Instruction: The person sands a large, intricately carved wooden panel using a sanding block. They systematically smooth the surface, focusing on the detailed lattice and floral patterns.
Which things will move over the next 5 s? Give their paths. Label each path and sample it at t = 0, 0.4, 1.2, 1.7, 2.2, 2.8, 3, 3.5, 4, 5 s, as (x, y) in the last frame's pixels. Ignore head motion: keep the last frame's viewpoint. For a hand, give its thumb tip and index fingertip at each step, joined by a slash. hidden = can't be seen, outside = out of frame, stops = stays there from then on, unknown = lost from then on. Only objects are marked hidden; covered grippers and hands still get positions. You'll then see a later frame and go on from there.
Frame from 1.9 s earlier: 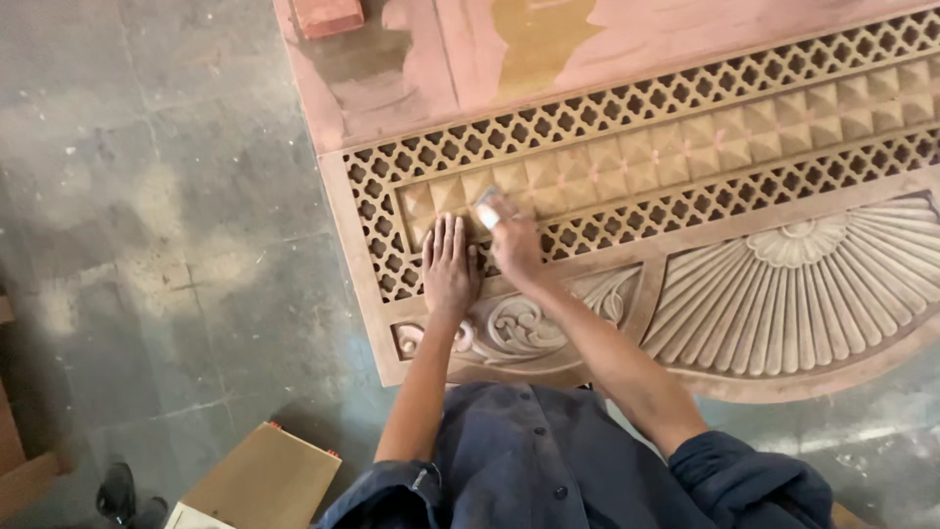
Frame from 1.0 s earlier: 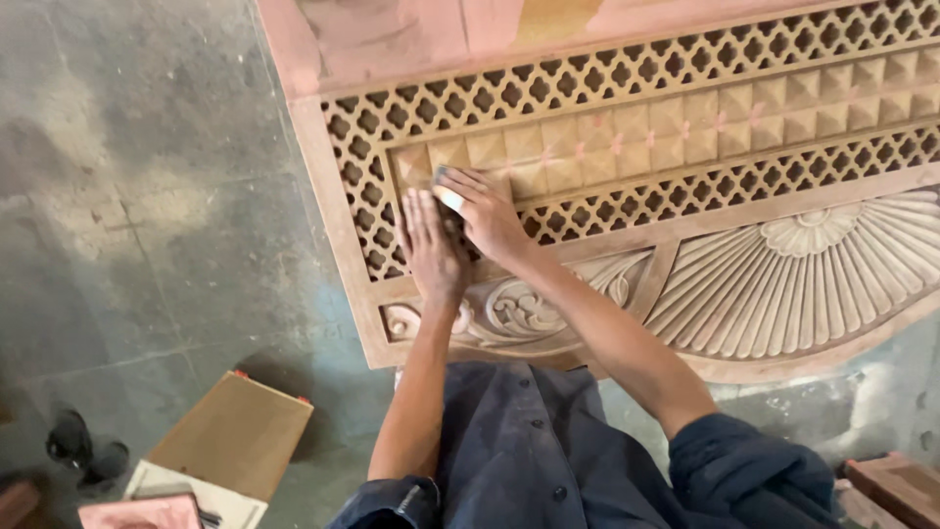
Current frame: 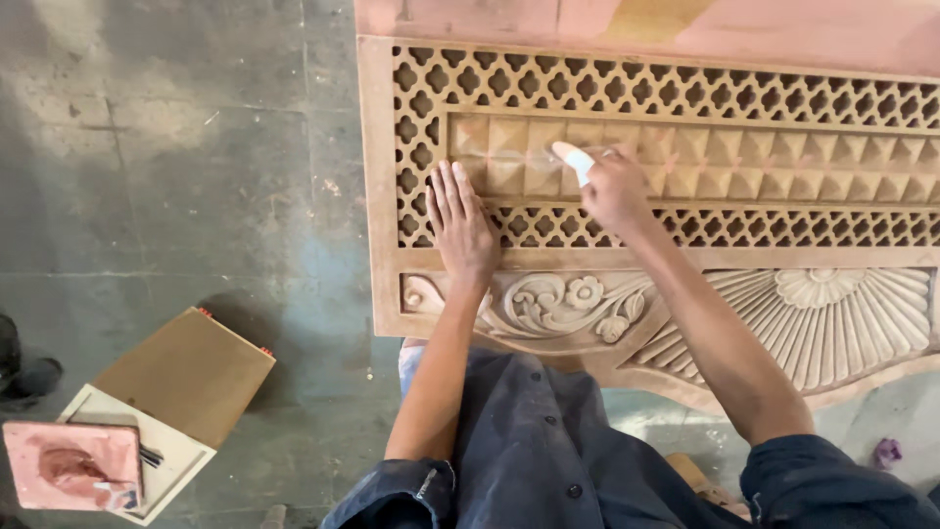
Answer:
small grey piece of sandpaper: (558, 159) (488, 167) (488, 162) (536, 167) (548, 270) (547, 289) (546, 282) (509, 297) (499, 287) (604, 174)
left hand: (474, 203)/(453, 167) (468, 209)/(447, 168) (463, 212)/(440, 169) (466, 208)/(442, 167) (492, 198)/(477, 162) (484, 276)/(479, 235) (477, 286)/(470, 247) (474, 289)/(467, 249) (493, 290)/(505, 279) (473, 231)/(446, 214)
right hand: (583, 175)/(564, 155) (519, 172)/(506, 164) (509, 167)/(499, 161) (562, 170)/(551, 164) (559, 280)/(556, 264) (553, 309)/(560, 281) (551, 304)/(557, 282) (514, 307)/(519, 298) (498, 313)/(502, 309) (626, 203)/(617, 177)

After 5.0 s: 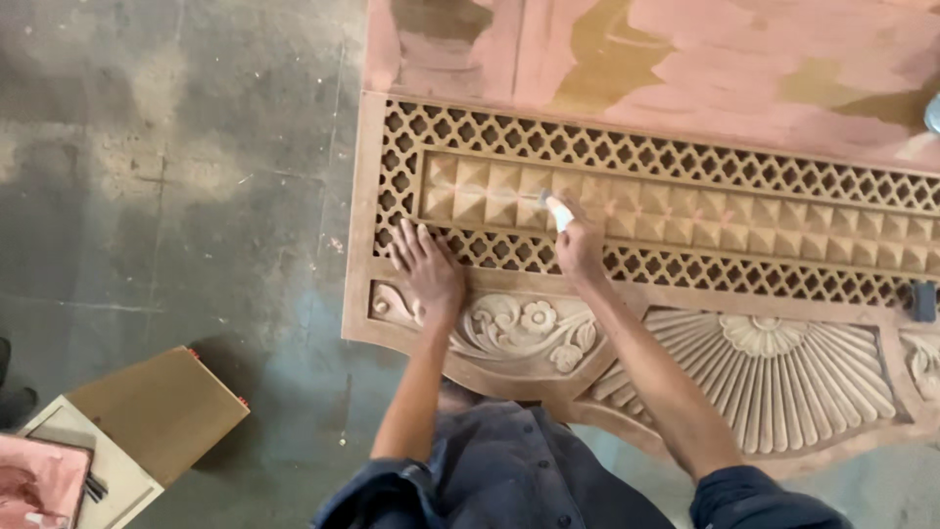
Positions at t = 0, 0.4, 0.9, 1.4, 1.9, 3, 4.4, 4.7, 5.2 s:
small grey piece of sandpaper: (546, 198) (440, 188) (496, 186) (526, 192) (541, 188) hidden (481, 200) (470, 188) (457, 184)
right hand: (566, 224)/(556, 200) (472, 203)/(446, 198) (496, 213)/(483, 187) (523, 238)/(518, 205) (535, 238)/(530, 202) (466, 203)/(438, 189) (477, 204)/(472, 194) (478, 192)/(463, 184) (469, 192)/(463, 183)

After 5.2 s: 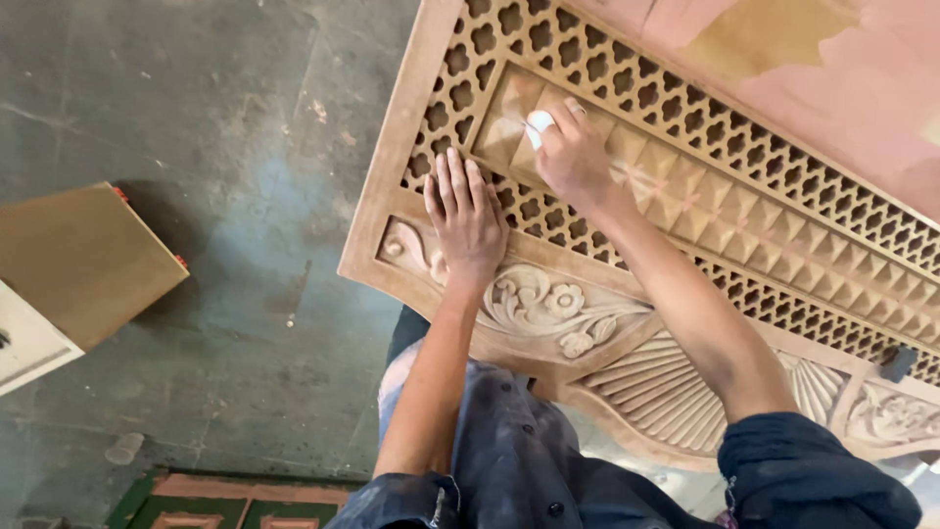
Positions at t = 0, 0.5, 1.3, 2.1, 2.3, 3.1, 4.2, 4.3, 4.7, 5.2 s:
small grey piece of sandpaper: (530, 126) (541, 135) (610, 168) hidden hidden (650, 185) (673, 193) (672, 193) (662, 189) (648, 187)
left hand: (488, 188)/(469, 161) (488, 184)/(469, 157) (515, 192)/(476, 159) (566, 210)/(544, 180) stops
right hand: (543, 142)/(540, 129) (532, 132)/(530, 128) (614, 171)/(605, 163) (597, 170)/(594, 162) (601, 170)/(596, 164) (654, 190)/(641, 179) (675, 202)/(668, 187) (678, 204)/(667, 189) (669, 198)/(669, 188) (661, 203)/(661, 188)

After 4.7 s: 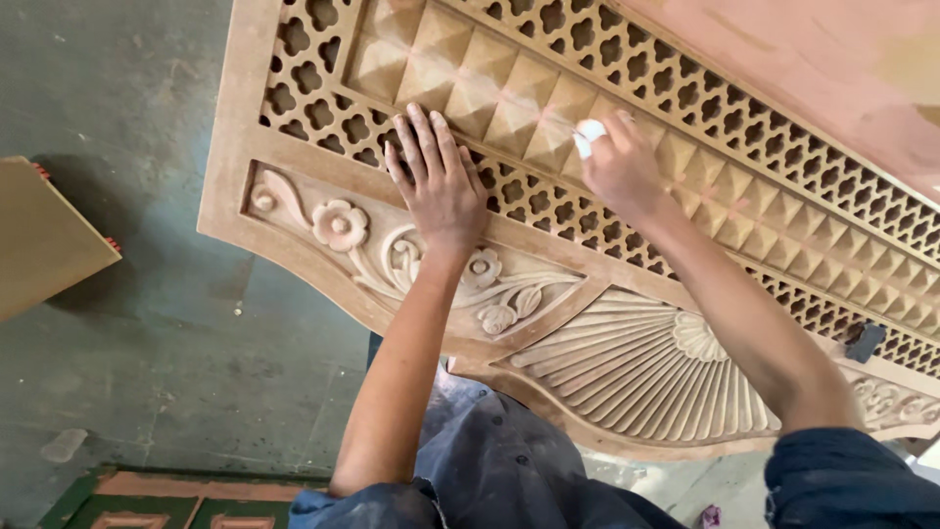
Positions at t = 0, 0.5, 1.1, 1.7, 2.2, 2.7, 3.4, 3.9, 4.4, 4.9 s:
small grey piece of sandpaper: (579, 134) (562, 131) (500, 96) (523, 265) (527, 297) (516, 124) (582, 137) (620, 153) (635, 165) (625, 147)
left hand: (458, 147)/(432, 112) (457, 147)/(430, 112) (462, 149)/(433, 111) (519, 292)/(517, 231) (512, 304)/(509, 306) (507, 156)/(530, 138) (585, 211)/(614, 179) (641, 215)/(665, 177) (623, 167)/(636, 152) (612, 148)/(626, 138)
right hand: (587, 144)/(585, 132) (578, 150)/(576, 132) (499, 107)/(486, 82) (546, 271)/(562, 246) (550, 307)/(550, 294) (614, 304)/(625, 293) (602, 296)/(653, 289) (602, 297)/(653, 289) (607, 298)/(657, 290) (600, 297)/(652, 290)

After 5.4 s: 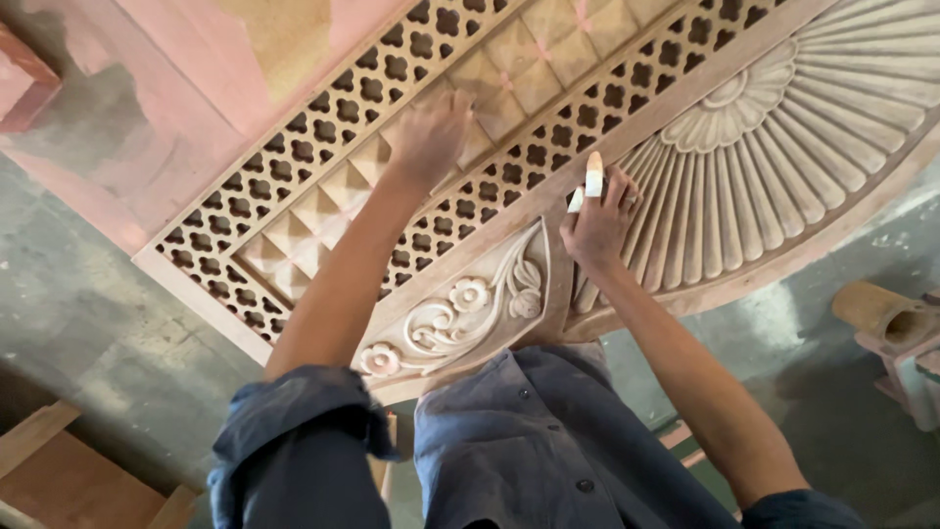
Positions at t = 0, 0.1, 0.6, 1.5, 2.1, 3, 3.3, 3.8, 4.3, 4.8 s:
small grey piece of sandpaper: (470, 107) (463, 116) (449, 129) hidden hidden hidden hidden hidden hidden hidden
left hand: (460, 124)/(447, 115) (452, 131)/(444, 119) (447, 126)/(442, 115) (494, 95)/(487, 86) (513, 73)/(523, 59) (540, 46)/(551, 41) (558, 41)/(556, 33) (587, 18)/(576, 8) (580, 28)/(570, 14) (579, 27)/(566, 29)
right hand: (572, 211)/(597, 161) (574, 212)/(598, 161) (573, 208)/(598, 158) (575, 208)/(599, 162) (574, 210)/(599, 162) (570, 215)/(596, 168) (569, 213)/(593, 171) outside outside outside

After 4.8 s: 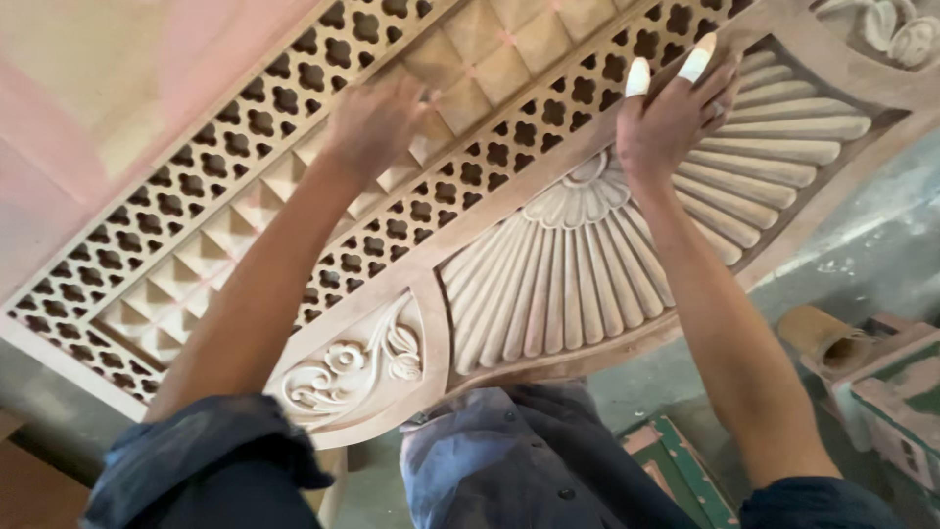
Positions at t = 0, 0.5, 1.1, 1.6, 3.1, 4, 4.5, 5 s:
left hand: (429, 101)/(419, 101) (431, 95)/(425, 90) (420, 105)/(414, 100) (431, 100)/(429, 87) (462, 68)/(469, 48) (462, 74)/(467, 60) (471, 77)/(462, 67) (470, 79)/(463, 74)

